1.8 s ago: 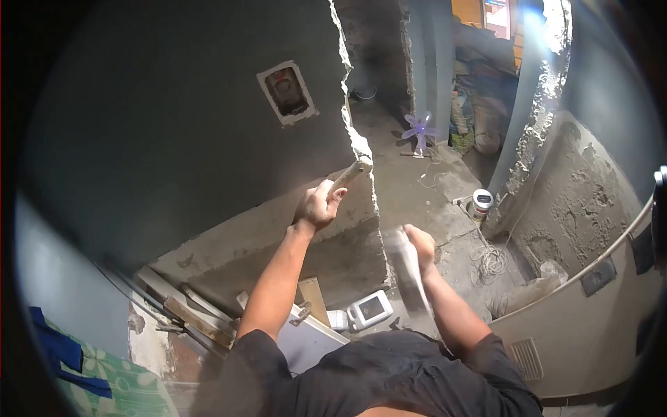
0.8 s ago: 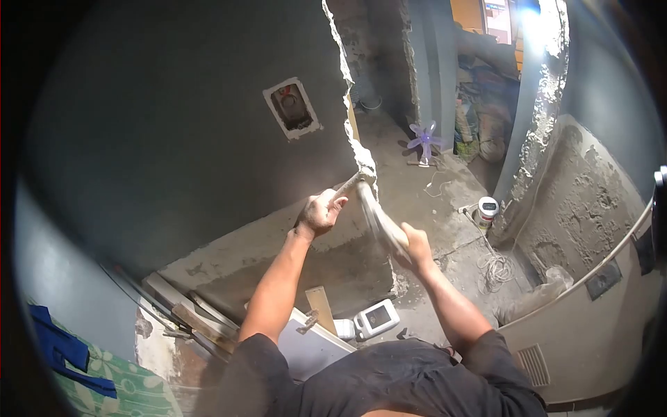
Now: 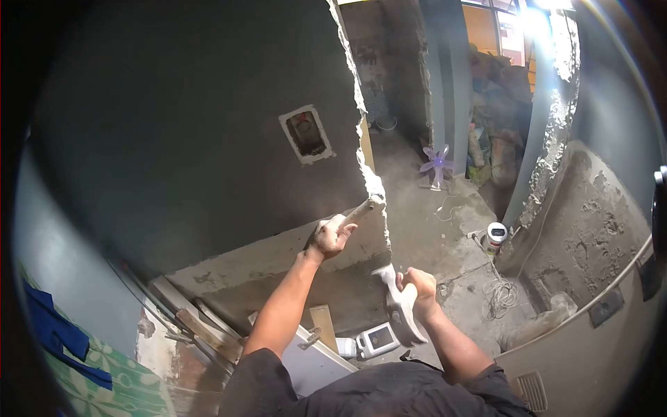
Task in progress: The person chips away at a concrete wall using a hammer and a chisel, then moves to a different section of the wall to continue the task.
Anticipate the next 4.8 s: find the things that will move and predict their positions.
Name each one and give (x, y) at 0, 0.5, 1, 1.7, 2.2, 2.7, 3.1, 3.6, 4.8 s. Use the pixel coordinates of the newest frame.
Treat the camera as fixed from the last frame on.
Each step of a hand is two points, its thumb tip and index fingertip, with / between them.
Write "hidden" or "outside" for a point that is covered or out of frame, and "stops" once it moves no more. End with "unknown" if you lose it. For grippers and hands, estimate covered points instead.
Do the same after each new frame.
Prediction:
claw hammer: (402, 302) (395, 242) (392, 254) (414, 316) (414, 310) (419, 308) (408, 334) (409, 311) (399, 329)
chisel with a stick handle: (354, 215) (357, 215) (356, 216) (355, 215) (355, 216) (356, 215) (357, 215) (358, 214) (360, 233)
left hand: (352, 225)/(347, 224) (357, 228)/(349, 228) (355, 226)/(346, 228) (356, 226)/(346, 226) (357, 226)/(345, 225) (357, 226)/(347, 226) (357, 223)/(347, 225) (356, 222)/(346, 225) (354, 244)/(354, 233)
right hand: (397, 274)/(408, 283) (404, 269)/(408, 266) (402, 275)/(409, 270) (394, 276)/(400, 285) (397, 270)/(404, 278) (400, 271)/(407, 278) (393, 282)/(402, 292) (397, 287)/(407, 293) (395, 327)/(398, 330)

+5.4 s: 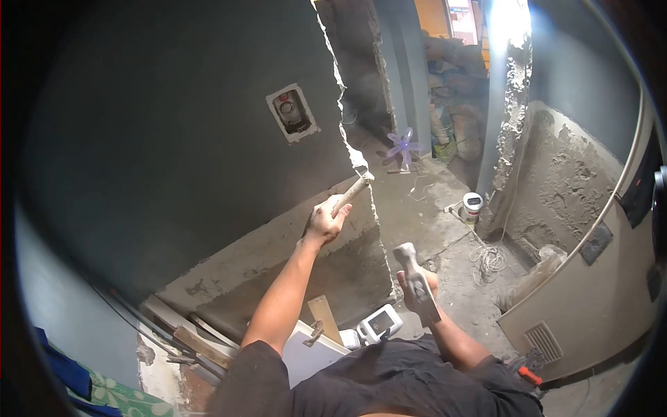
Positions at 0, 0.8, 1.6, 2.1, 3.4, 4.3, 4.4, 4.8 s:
claw hammer: (417, 284) (386, 224) (430, 278) (418, 286) (423, 247) (434, 252) (432, 253) (422, 253)
right hand: (399, 275)/(406, 280) (388, 238)/(393, 245) (398, 239)/(400, 247) (394, 248)/(402, 256) (399, 246)/(403, 254) (399, 239)/(401, 248) (399, 238)/(401, 247) (393, 237)/(400, 250)

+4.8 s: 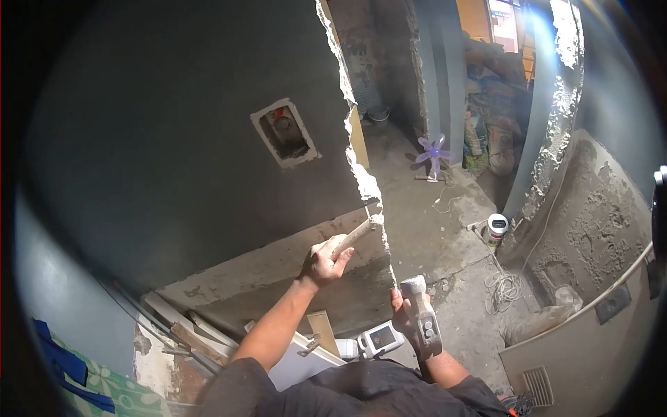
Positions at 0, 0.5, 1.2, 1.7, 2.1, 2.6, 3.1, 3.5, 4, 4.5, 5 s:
claw hammer: (423, 315) (419, 312) (390, 262) (411, 306) (418, 317) (396, 265) (421, 307) (420, 302) (433, 297) (428, 299) (422, 300)
right hand: (395, 292)/(400, 306) (393, 292)/(396, 301) (389, 284)/(392, 285) (394, 296)/(399, 299) (396, 290)/(399, 295) (392, 286)/(395, 291) (398, 297)/(402, 296) (395, 287)/(396, 286) (404, 300)/(407, 310) (396, 299)/(399, 307) (392, 300)/(396, 306)

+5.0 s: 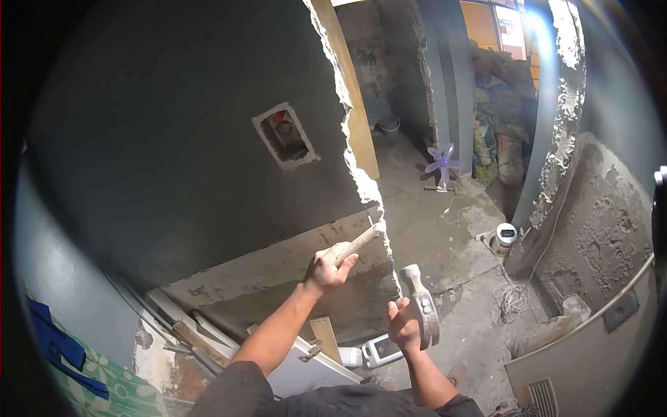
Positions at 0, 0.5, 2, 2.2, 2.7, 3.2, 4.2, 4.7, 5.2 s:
claw hammer: (421, 305) (392, 271) (419, 305) (415, 300) (413, 287) (411, 280) (403, 313) (401, 271) (427, 320)
right hand: (390, 304)/(394, 310) (389, 289)/(389, 293) (397, 313)/(400, 318) (394, 306)/(397, 313) (390, 305)/(394, 314) (392, 300)/(394, 305) (391, 315)/(396, 324) (388, 292)/(391, 297) (404, 306)/(403, 315)

